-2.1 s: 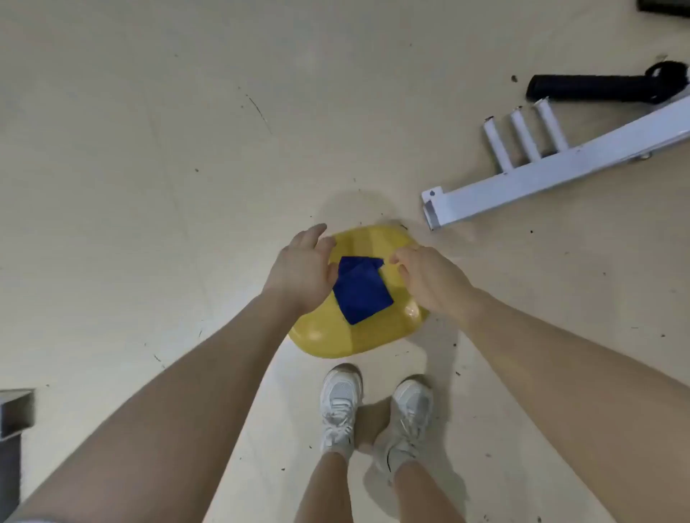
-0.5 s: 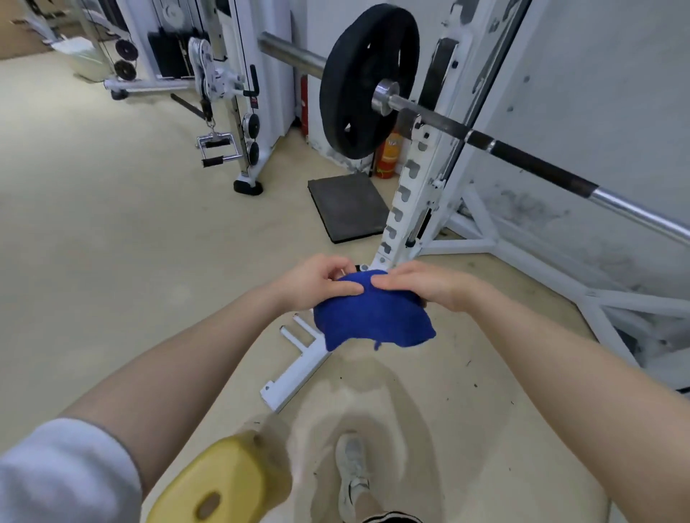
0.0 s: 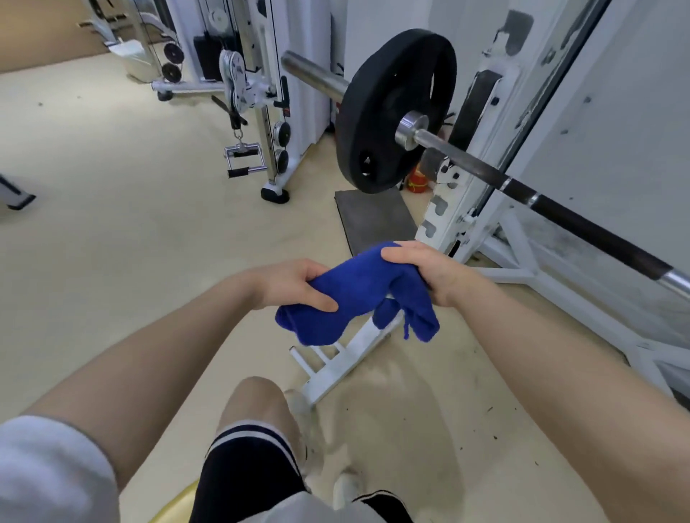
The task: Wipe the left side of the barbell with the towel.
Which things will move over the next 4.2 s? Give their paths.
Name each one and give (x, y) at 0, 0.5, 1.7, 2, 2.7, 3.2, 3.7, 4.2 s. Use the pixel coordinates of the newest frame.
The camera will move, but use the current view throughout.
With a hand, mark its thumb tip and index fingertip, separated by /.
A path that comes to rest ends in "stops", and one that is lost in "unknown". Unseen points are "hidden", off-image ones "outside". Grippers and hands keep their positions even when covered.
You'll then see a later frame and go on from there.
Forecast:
blue towel: (359, 291) (279, 159) (270, 54) (279, 73) (278, 92) (290, 95) (312, 105) (335, 114)
left hand: (337, 306)/(346, 300) (262, 160)/(264, 160) (283, 66)/(300, 56) (284, 65)/(300, 60) (289, 67)/(304, 59) (298, 63)/(312, 52) (311, 81)/(322, 67) (311, 81)/(321, 68)
right hand: (379, 255)/(366, 263) (306, 137)/(291, 142) (275, 35)/(275, 52) (291, 50)/(303, 59) (304, 54)/(311, 68) (311, 61)/(318, 73) (329, 78)/(339, 84) (361, 85)/(367, 89)

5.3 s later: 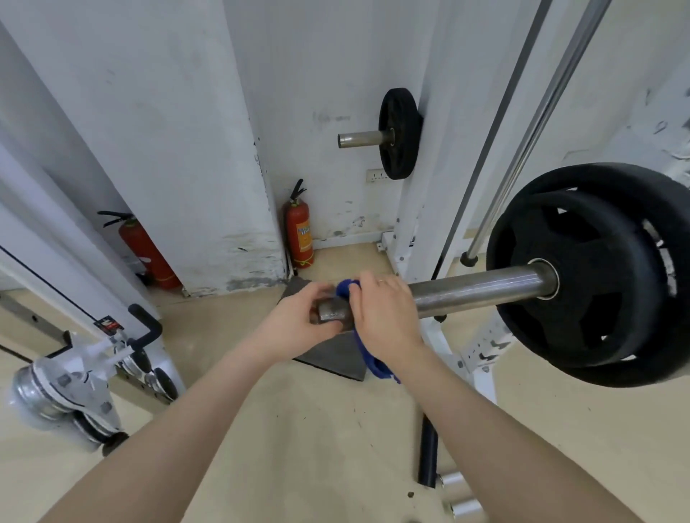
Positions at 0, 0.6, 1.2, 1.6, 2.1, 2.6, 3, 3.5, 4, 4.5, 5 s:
blue towel: (364, 343) (319, 340) (319, 347) (334, 349) (353, 345) (409, 334) (476, 307) (483, 322) (451, 328) (383, 332) (356, 334)
left hand: (343, 324)/(338, 287) (332, 320)/(323, 302) (334, 316)/(321, 298) (333, 317)/(321, 297) (333, 317)/(330, 279) (375, 307)/(371, 272) (427, 305)/(426, 267) (422, 303)/(423, 271) (421, 303)/(422, 267) (340, 290)/(341, 289) (329, 311)/(324, 282)
right hand: (355, 277)/(359, 287) (336, 289)/(337, 292) (352, 326)/(321, 316) (379, 325)/(351, 313) (385, 337)/(385, 320) (441, 302)/(464, 281) (506, 277)/(503, 267) (486, 253)/(496, 266) (423, 263)/(428, 272) (372, 270)/(383, 285) (378, 269)/(379, 276)

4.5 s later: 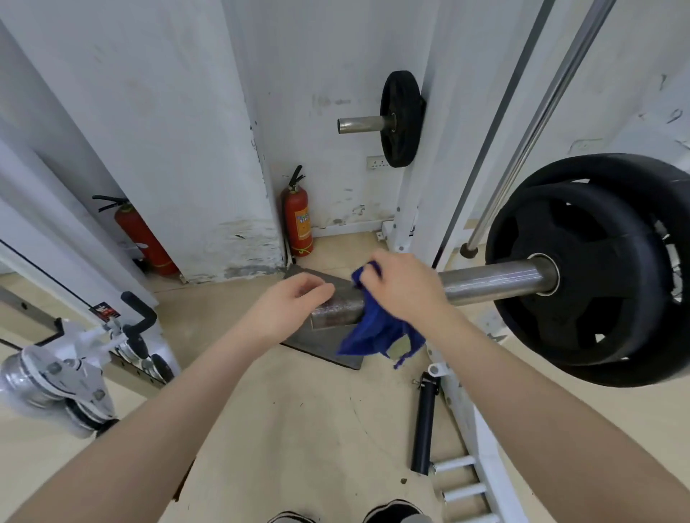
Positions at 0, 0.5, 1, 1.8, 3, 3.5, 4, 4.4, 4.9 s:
blue towel: (376, 327) (348, 329) (404, 274) (481, 319) (428, 326) (380, 283) (440, 302) (477, 314) (353, 361)
left hand: (332, 284)/(333, 282) (320, 305)/(316, 274) (319, 305)/(322, 284) (403, 306)/(400, 267) (382, 295)/(383, 271) (309, 299)/(315, 288) (321, 310)/(318, 284) (324, 317)/(322, 282) (325, 319)/(323, 284)
right hand: (366, 264)/(377, 279) (372, 262)/(373, 269) (406, 289)/(404, 272) (512, 286)/(508, 244) (456, 297)/(458, 266) (353, 326)/(352, 292) (451, 293)/(448, 262) (497, 308)/(509, 294) (385, 322)/(371, 305)

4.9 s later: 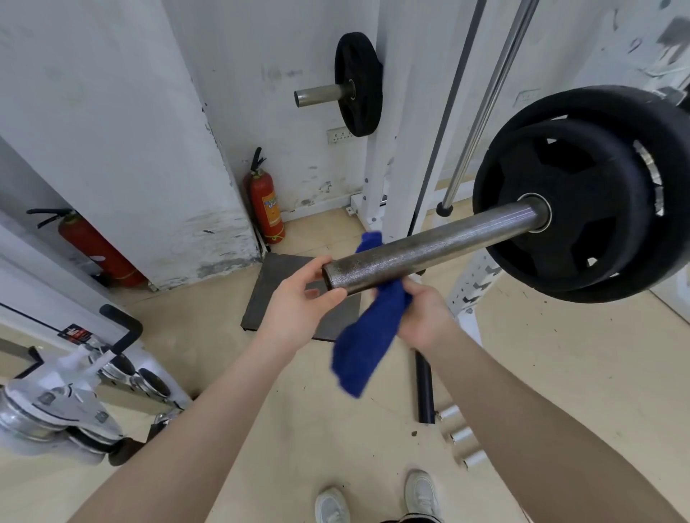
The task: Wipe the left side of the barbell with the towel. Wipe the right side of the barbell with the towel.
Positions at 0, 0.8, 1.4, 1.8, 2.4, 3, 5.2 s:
blue towel: (373, 326) (465, 284) (506, 324) outside outside outside hidden
left hand: (345, 288)/(334, 254) (342, 282)/(329, 250) (455, 283)/(455, 249) outside outside outside (649, 192)/(618, 176)
right hand: (397, 283)/(381, 269) (490, 266)/(488, 258) (515, 291)/(508, 266) outside outside outside unknown

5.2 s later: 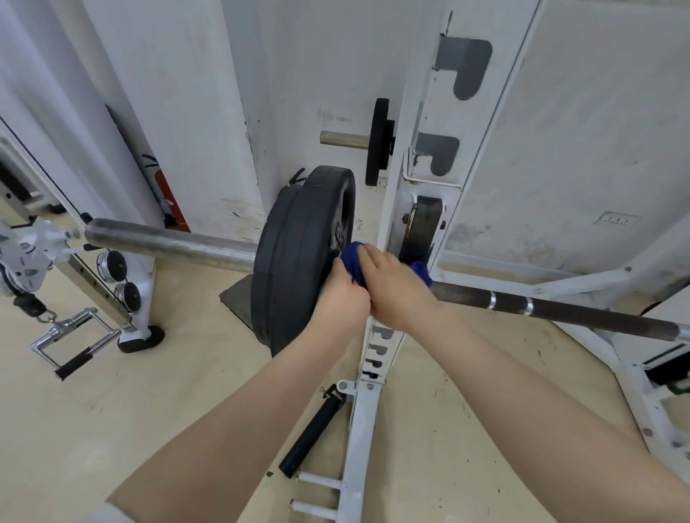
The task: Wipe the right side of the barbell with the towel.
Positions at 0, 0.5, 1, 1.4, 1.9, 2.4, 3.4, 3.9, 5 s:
blue towel: hidden (367, 259) (413, 276) (493, 257) (433, 316) (432, 312) (480, 320) (488, 318) (514, 331)
left hand: (356, 285)/(354, 262) (357, 292)/(349, 260) (384, 298)/(373, 258) (386, 289)/(391, 271) (378, 281)/(389, 263) (379, 282)/(388, 261) (397, 269)/(390, 271) (447, 296)/(459, 265) (452, 306)/(458, 285)

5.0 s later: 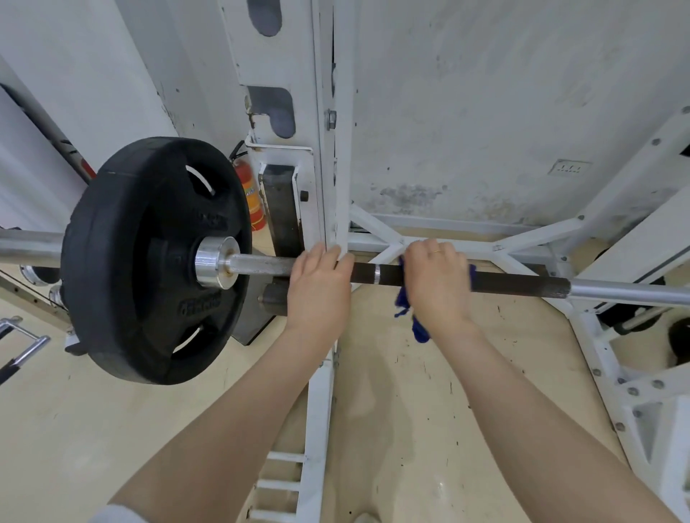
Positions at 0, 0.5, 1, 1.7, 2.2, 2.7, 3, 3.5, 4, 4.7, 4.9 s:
blue towel: (410, 304) (472, 303) (486, 307) (405, 359) (404, 312) (412, 325) (458, 326) (393, 269) (404, 334) (455, 320) (538, 306)
left hand: (338, 285)/(345, 261) (373, 294)/(378, 275) (377, 285)/(376, 268) (383, 270)/(381, 257) (387, 268)/(385, 257) (384, 266)/(389, 251) (412, 271)/(420, 262) (366, 268)/(360, 261) (359, 267)/(362, 262) (414, 281)/(414, 254) (462, 278)/(463, 255)
right hand: (419, 273)/(418, 259) (484, 268)/(484, 261) (518, 265)/(512, 272) (411, 327)/(415, 313) (419, 318)/(418, 289) (466, 307)/(478, 274) (460, 323)/(480, 302) (387, 269)/(380, 244) (393, 266)/(412, 277) (498, 255)/(504, 274) (585, 260)/(589, 277)

